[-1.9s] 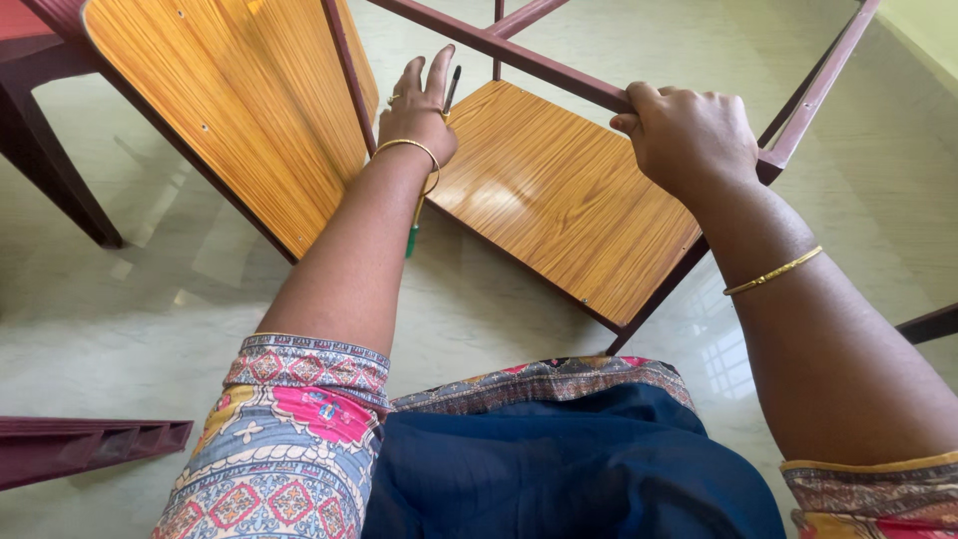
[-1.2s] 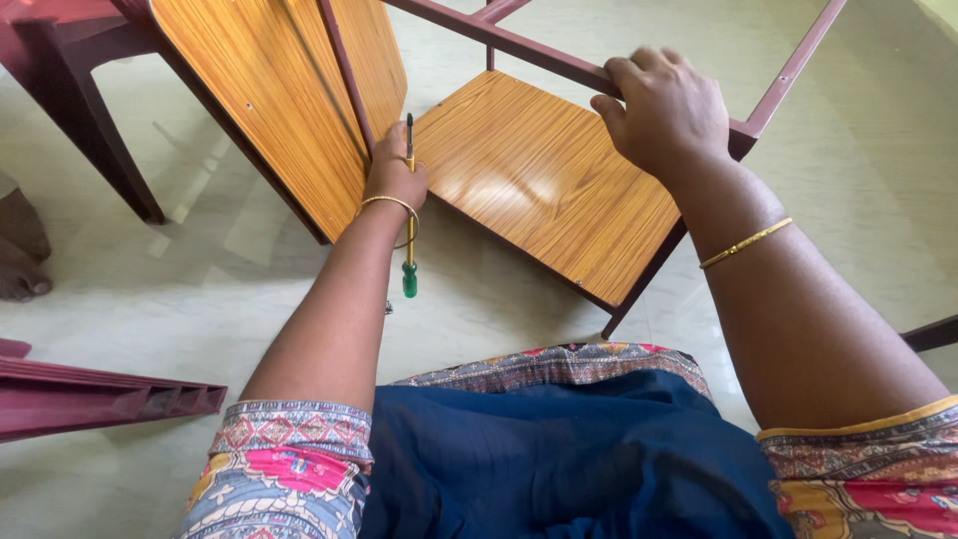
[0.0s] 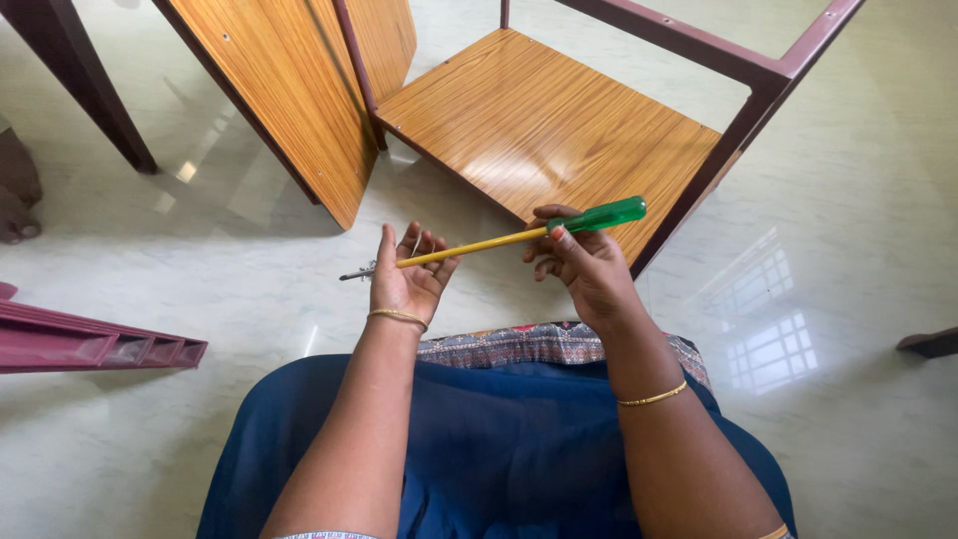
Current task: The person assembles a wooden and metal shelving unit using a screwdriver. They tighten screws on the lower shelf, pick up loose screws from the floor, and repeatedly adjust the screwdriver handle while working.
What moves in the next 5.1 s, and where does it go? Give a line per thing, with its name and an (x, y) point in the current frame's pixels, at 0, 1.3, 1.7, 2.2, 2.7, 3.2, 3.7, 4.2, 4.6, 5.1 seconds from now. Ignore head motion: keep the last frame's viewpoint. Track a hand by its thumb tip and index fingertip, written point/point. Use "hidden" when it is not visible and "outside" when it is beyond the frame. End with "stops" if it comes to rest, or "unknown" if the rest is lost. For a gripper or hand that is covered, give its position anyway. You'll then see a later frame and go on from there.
green-handled screwdriver: (501, 241) (592, 197) (613, 203) (641, 197) (635, 198) (638, 197) (636, 193) (640, 197) (640, 193) (642, 189)
left hand: (381, 229)/(412, 233) (611, 206)/(629, 169) (638, 219)/(652, 174) (638, 211)/(660, 160) (628, 212)/(650, 163) (631, 209)/(650, 161) (627, 205)/(646, 157) (629, 205)/(653, 158) (627, 204)/(649, 156) (630, 197)/(656, 151)
right hand: (558, 230)/(540, 214) (586, 243)/(593, 211) (598, 234)/(601, 221) (610, 230)/(610, 222) (607, 230)/(607, 224) (611, 228)/(609, 221) (603, 232)/(605, 227) (611, 229)/(611, 221) stops

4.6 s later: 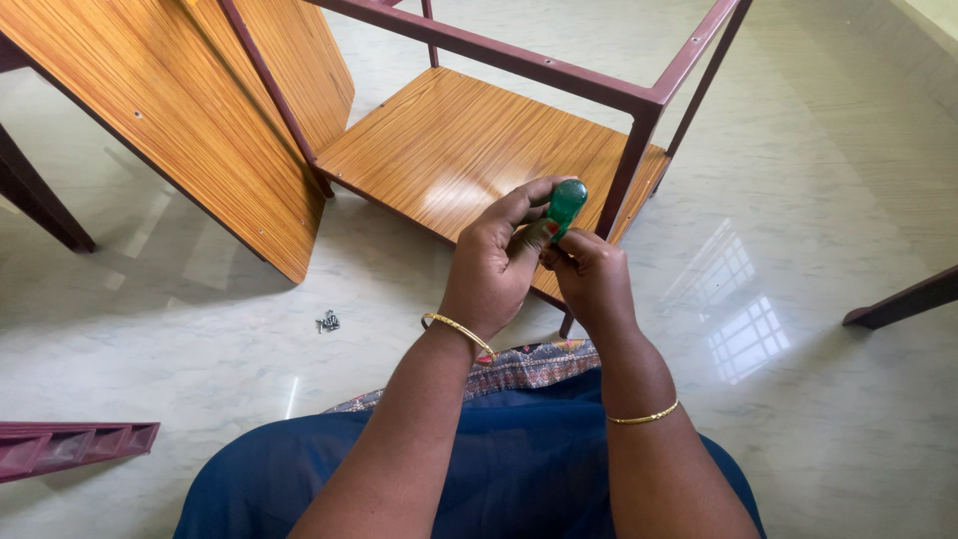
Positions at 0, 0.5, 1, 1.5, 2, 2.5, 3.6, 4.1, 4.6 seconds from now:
green-handled screwdriver: (563, 214) (565, 210) (571, 205) (573, 206) (578, 203) (555, 189) (523, 181) (510, 181) (521, 194)
left hand: (547, 229)/(558, 181) (550, 221)/(564, 176) (556, 219)/(569, 174) (556, 221)/(571, 175) (566, 219)/(597, 165) (541, 205)/(565, 167) (538, 131)/(554, 129) (554, 146)/(533, 138) (532, 155)/(551, 124)
right hand: (546, 249)/(544, 243) (544, 247)/(548, 245) (550, 245)/(551, 242) (551, 246)/(549, 239) (555, 242)/(552, 232) (537, 229)/(569, 176) (520, 177)/(502, 168) (517, 208)/(534, 169) (516, 209)/(525, 185)

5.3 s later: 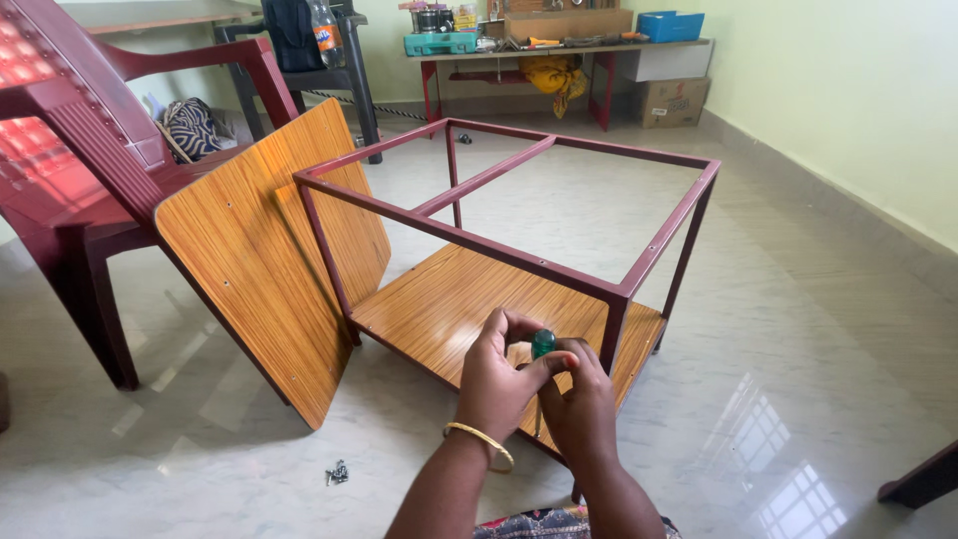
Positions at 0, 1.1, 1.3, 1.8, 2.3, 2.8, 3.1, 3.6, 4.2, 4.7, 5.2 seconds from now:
green-handled screwdriver: (542, 353) (531, 370) (533, 371) (530, 371) (527, 371) (533, 374) (529, 372) (540, 373) (549, 373) (540, 369) (527, 369)
left hand: (578, 355)/(543, 328) (546, 355)/(535, 330) (564, 364)/(530, 328) (559, 366)/(539, 332) (559, 376)/(532, 332) (562, 387)/(537, 335) (559, 374)/(528, 340) (549, 374)/(545, 345) (567, 383)/(562, 332) (565, 373)/(534, 342) (559, 371)/(526, 344)
right hand: (541, 370)/(552, 347) (527, 377)/(543, 334) (530, 379)/(542, 344) (533, 383)/(539, 341) (530, 383)/(537, 344) (531, 386)/(537, 343) (524, 393)/(533, 350) (535, 387)/(534, 346) stops

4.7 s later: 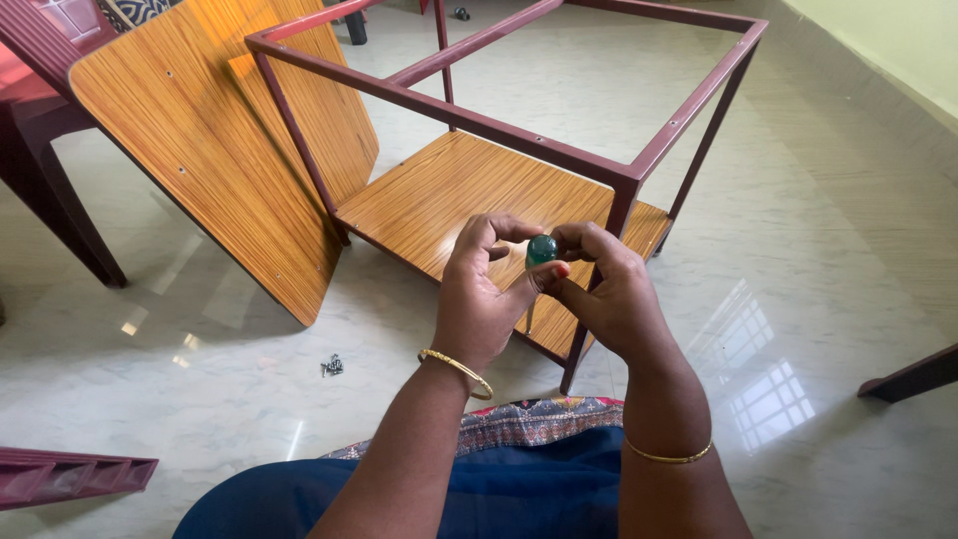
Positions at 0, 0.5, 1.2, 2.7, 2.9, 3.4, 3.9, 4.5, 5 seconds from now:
green-handled screwdriver: (539, 264) (524, 263) (533, 273) (541, 245) (544, 246) (553, 248) (554, 243) (542, 246) (544, 252)
left hand: (568, 267)/(534, 232) (561, 265)/(524, 235) (542, 248)/(544, 208) (538, 245)/(550, 203) (536, 248)/(554, 202) (537, 249)/(559, 206) (555, 253)/(553, 214) (546, 252)/(549, 205) (562, 265)/(530, 223)
right hand: (536, 281)/(549, 241) (530, 287)/(541, 241) (530, 263)/(545, 232) (534, 256)/(558, 228) (531, 257)/(562, 240) (539, 260)/(559, 218) (552, 262)/(559, 232) (540, 261)/(558, 224) (538, 271)/(550, 233)

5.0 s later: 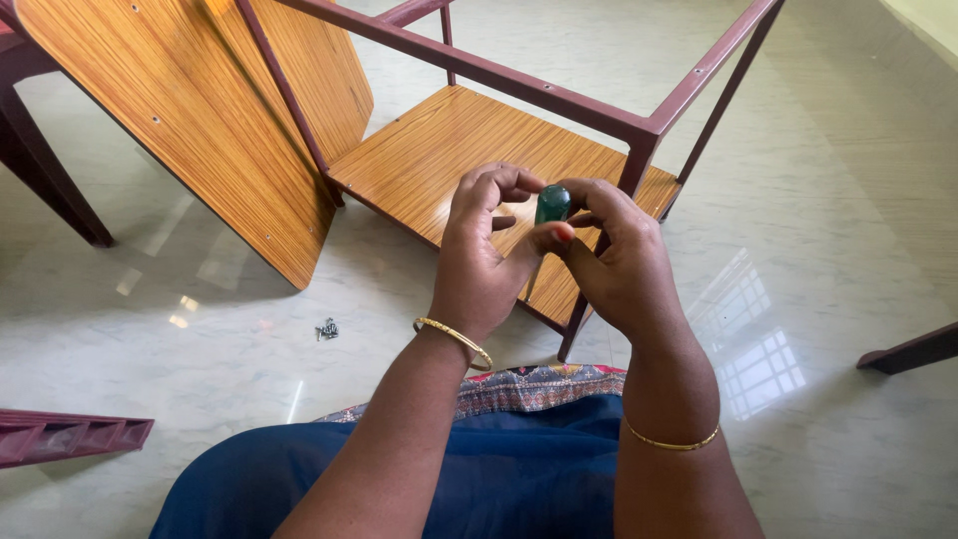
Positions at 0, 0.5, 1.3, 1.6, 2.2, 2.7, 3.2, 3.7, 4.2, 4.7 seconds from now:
green-handled screwdriver: (551, 213) (539, 219) (551, 221) (552, 229) stops
left hand: (570, 227)/(537, 180) (563, 221)/(520, 198) (563, 238)/(553, 177) (574, 241)/(547, 197) (584, 246)/(549, 190) (576, 245)/(549, 186) (567, 248)/(553, 189) (560, 245)/(549, 189) (557, 242)/(543, 192) (561, 249)/(559, 199)
right hand: (543, 235)/(558, 193) (536, 250)/(562, 202) (542, 245)/(549, 200) (537, 258)/(548, 201) (542, 252)/(552, 206) (540, 254)/(551, 204) (551, 248)/(556, 199) (550, 251)/(559, 206) stops

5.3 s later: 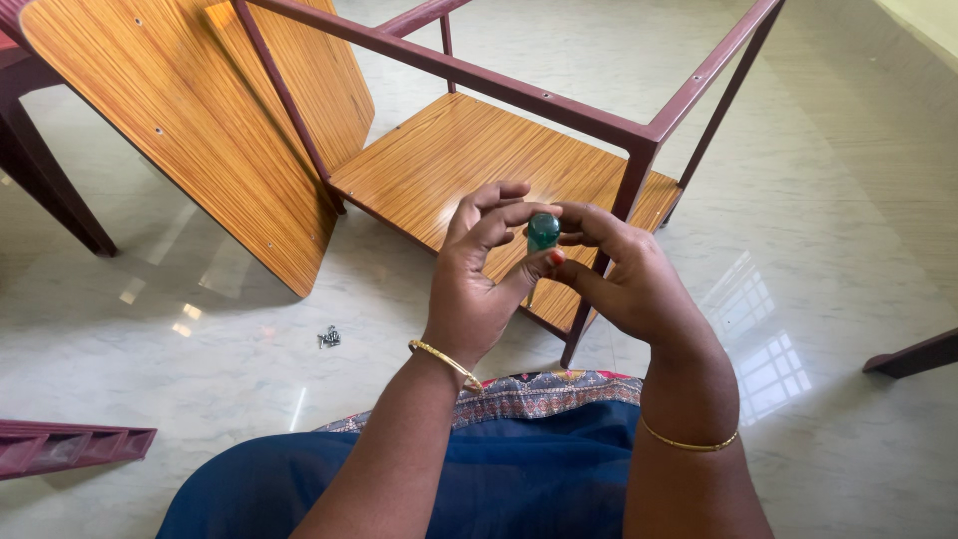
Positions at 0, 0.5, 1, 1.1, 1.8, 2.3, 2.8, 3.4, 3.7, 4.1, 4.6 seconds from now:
green-handled screwdriver: (540, 246) (542, 246) (533, 254) (519, 263) (529, 252) (538, 245) (525, 235) (534, 235) (536, 232) stops
left hand: (569, 262)/(554, 213) (569, 264)/(551, 215) (571, 265)/(546, 216) (571, 265)/(524, 231) (565, 266)/(562, 213) (568, 264)/(550, 205) (547, 241)/(526, 207) (558, 249)/(534, 198) (545, 242)/(537, 200) (546, 237)/(541, 195) (535, 236)/(532, 195)
right hand: (546, 268)/(549, 212) (546, 270)/(548, 218) (546, 277)/(545, 222) (540, 288)/(539, 236) (540, 269)/(539, 231) (533, 265)/(540, 226) (523, 262)/(544, 242) (529, 260)/(541, 227) (530, 256)/(548, 228) (532, 253)/(551, 228) (528, 254)/(547, 221)

